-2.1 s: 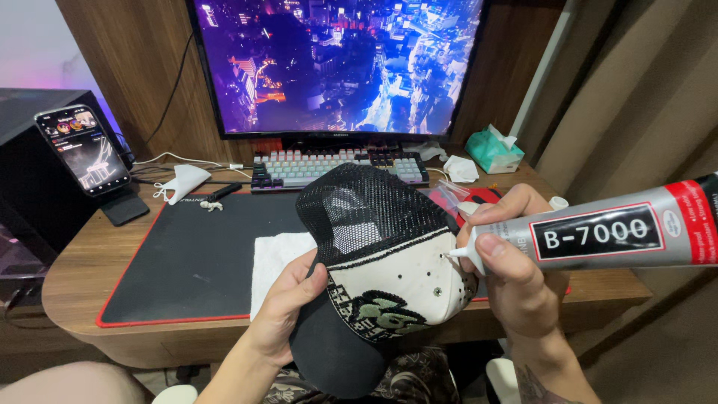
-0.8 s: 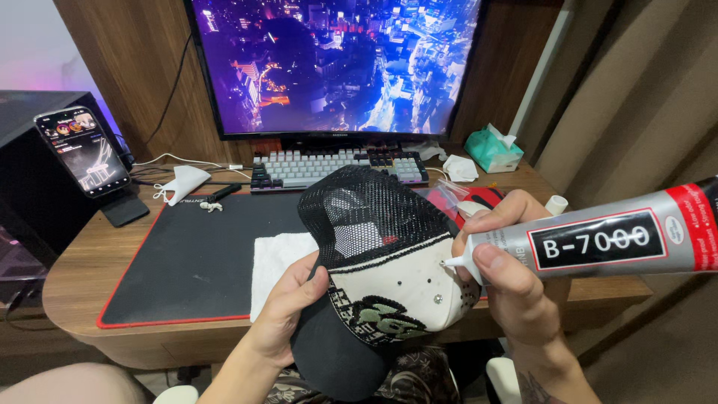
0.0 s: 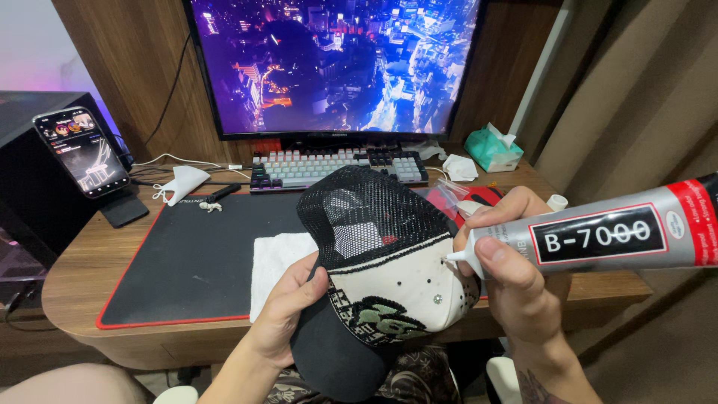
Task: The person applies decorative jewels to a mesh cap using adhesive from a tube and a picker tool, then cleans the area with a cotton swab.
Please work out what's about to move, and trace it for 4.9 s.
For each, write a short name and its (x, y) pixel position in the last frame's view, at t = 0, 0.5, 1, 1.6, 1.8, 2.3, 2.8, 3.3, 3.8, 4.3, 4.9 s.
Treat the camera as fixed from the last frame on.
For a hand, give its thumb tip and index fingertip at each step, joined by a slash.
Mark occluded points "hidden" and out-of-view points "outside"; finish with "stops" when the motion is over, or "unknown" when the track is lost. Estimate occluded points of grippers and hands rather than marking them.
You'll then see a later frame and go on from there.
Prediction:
black and white mesh cap: (378, 278) (377, 279) (376, 282) (389, 291) (390, 291) (387, 293) (386, 293) (385, 292) (387, 289) (387, 289) (363, 264)
B-7000 glue tube: (597, 236) (599, 237) (605, 238) (636, 230) (633, 243) (613, 292) (608, 291) (604, 288) (601, 283) (602, 274) (596, 214)
left hand: (328, 275)/(360, 254) (328, 275)/(360, 255) (326, 273)/(361, 256) (327, 279)/(361, 248) (328, 275)/(366, 251) (332, 280)/(366, 258) (332, 280)/(366, 255) (332, 279)/(366, 256) (332, 276)/(366, 259) (333, 274)/(367, 259) (305, 254)/(306, 244)
right hand: (484, 243)/(483, 230) (484, 251)/(478, 236) (487, 255)/(480, 240) (602, 224)/(545, 220) (552, 248)/(527, 235) (480, 286)/(484, 261) (475, 284)/(480, 259) (471, 281)/(476, 256) (466, 271)/(474, 247) (474, 264)/(478, 248) (567, 175)/(512, 196)

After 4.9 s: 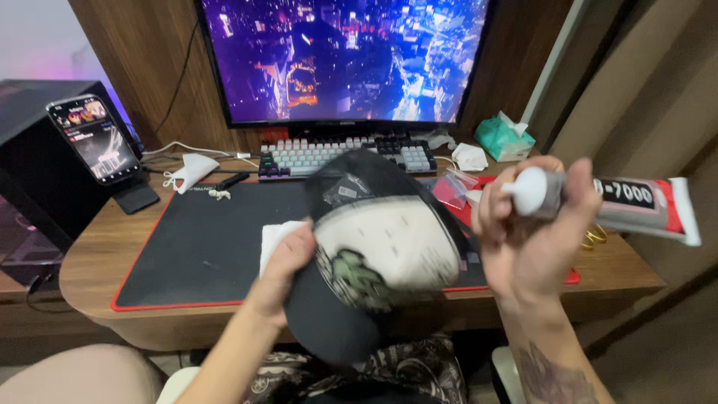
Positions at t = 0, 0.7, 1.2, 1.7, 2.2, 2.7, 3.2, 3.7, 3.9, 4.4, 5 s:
black and white mesh cap: (370, 252) (214, 141) (227, 149) (278, 170) (291, 189) (321, 203) (333, 210) (341, 226) (346, 235) stops
B-7000 glue tube: (611, 200) (415, 179) (401, 191) (413, 206) (428, 224) (428, 224) (428, 224) hidden hidden hidden hidden
cotton swab: hidden (367, 230) (367, 230) (384, 215) (409, 194) (449, 161) (454, 165) (479, 182) (516, 200) (486, 241) (469, 236)
left hand: (312, 242)/(313, 232) (161, 144)/(181, 125) (173, 150)/(195, 135) (220, 157)/(240, 152) (233, 169)/(241, 163) (264, 191)/(276, 179) (266, 194)/(297, 171) (266, 207)/(314, 179) (270, 216)/(317, 186) (290, 231)/(327, 197) (287, 230)/(329, 198)
right hand: (582, 162)/(522, 183) (409, 197)/(447, 140) (408, 212)/(412, 170) (373, 223)/(373, 211) (370, 230)/(376, 228) (458, 165)/(462, 135) (447, 175)/(449, 153) (489, 187)/(461, 174) (507, 206)/(494, 195) (468, 243)/(454, 230) (452, 234)/(452, 229)

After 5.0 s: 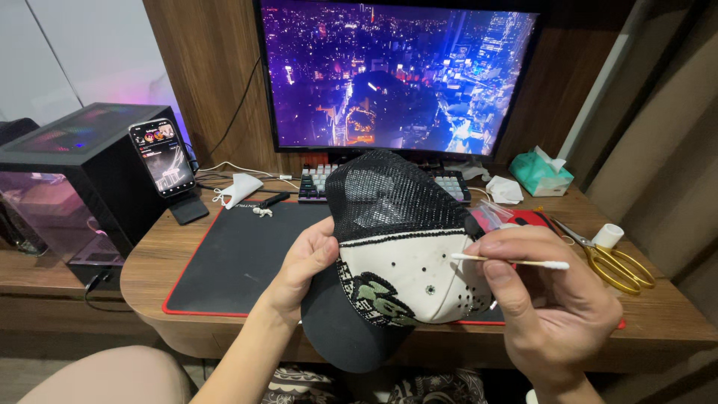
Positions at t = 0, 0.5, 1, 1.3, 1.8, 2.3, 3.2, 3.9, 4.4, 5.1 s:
cotton swab: (509, 260) (508, 260) (504, 260) (506, 263) (502, 264) (501, 268) (498, 263) (499, 261) (499, 265) (495, 269)
right hand: (492, 259)/(491, 254) (491, 255)/(487, 254) (488, 255)/(484, 254) (491, 257)/(485, 257) (485, 258)/(479, 258) (483, 262)/(480, 258) (480, 258)/(477, 255) (484, 257)/(479, 254) (482, 261)/(477, 256) (475, 267)/(472, 260)

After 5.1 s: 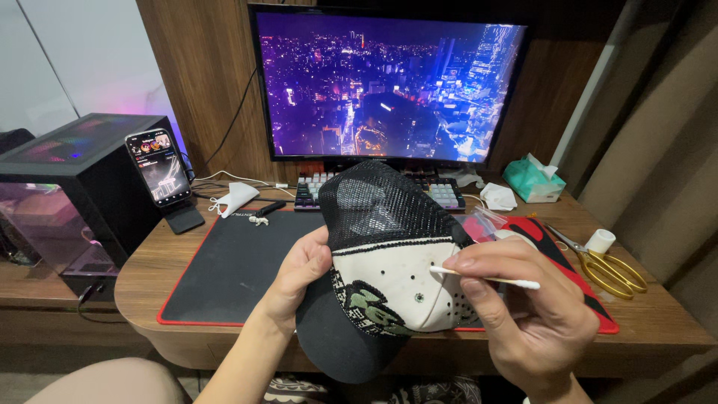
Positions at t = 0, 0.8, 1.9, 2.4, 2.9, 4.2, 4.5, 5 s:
black and white mesh cap: (381, 267) (382, 268) (303, 211) (326, 214) (320, 198) (276, 190) (279, 190) (287, 192)
cotton swab: (485, 277) (483, 277) (407, 266) (400, 275) stops
white jewel picker pen: hidden hidden hidden hidden (453, 287) (408, 246) (409, 245) (401, 249)
left hand: (330, 254)/(366, 231) (330, 255)/(366, 229) (243, 193)/(272, 182) (263, 196)/(292, 192) (252, 185)/(286, 182) (211, 172)/(251, 162) (216, 171)/(255, 163) (226, 173)/(265, 169)
right hand: (466, 275)/(463, 268) (464, 274)/(462, 267) (401, 272)/(400, 265) (406, 269)/(409, 213) (422, 240)/(411, 213) (383, 261)/(384, 254) (387, 264)/(386, 264) (383, 268)/(381, 269)

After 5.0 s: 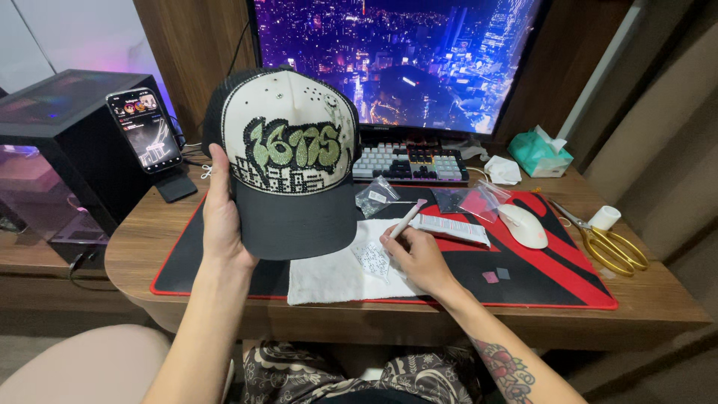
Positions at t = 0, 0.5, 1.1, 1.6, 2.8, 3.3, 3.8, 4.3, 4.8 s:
black and white mesh cap: (286, 159) (293, 164) (293, 165) (319, 179) (429, 261) stops
white jewel picker pen: (404, 222) (402, 224) (402, 224) (483, 184) (675, 277) (668, 277) stops
left hand: (218, 136)/(261, 133) (223, 139)/(263, 135) (226, 139)/(267, 136) (256, 151)/(294, 156) (365, 227)/(406, 208) (368, 243)/(406, 213) stops
right hand: (385, 242)/(383, 243) (383, 242)/(384, 245) (383, 243)/(383, 244) (457, 186)/(446, 191) (616, 275)/(586, 259) (602, 262)/(582, 259) (597, 262)/(580, 261) stops

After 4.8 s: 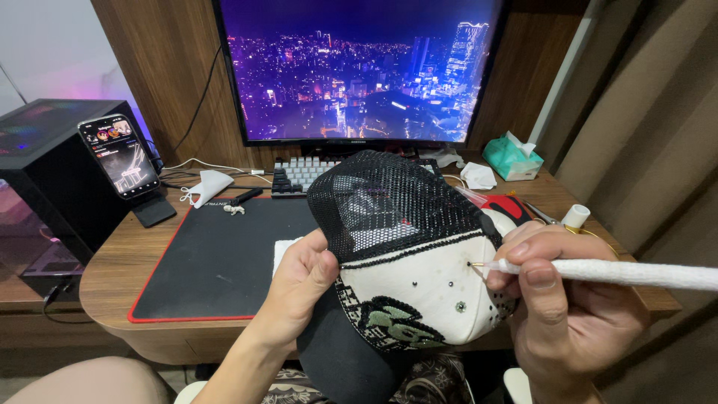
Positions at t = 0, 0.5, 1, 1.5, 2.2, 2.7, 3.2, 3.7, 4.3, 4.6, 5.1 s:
black and white mesh cap: (395, 273) (395, 275) (396, 274) (392, 269) (237, 169) (247, 175) (253, 177) (290, 190) (383, 250) stops
white jewel picker pen: (606, 272) (605, 271) (607, 273) (623, 254) (389, 224) (371, 230) (370, 230) (437, 183) (585, 220) (581, 231) (581, 233)
left hand: (331, 257)/(372, 228) (331, 257)/(371, 225) (332, 257)/(372, 225) (324, 243)/(368, 221) (163, 174)/(195, 159) (179, 175)/(208, 193) (192, 176)/(218, 193) (239, 193)/(250, 205) (326, 239)/(352, 212) (327, 244)/(353, 216) (326, 245)/(352, 218)
right hand: (537, 262)/(525, 261) (535, 263)/(524, 261) (536, 261)/(522, 261) (569, 251)/(545, 245) (364, 239)/(363, 240) (353, 247)/(352, 247) (352, 250)/(352, 251) (411, 188)/(405, 193) (510, 216)/(501, 221) (506, 223)/(498, 229) (504, 224)/(499, 230)

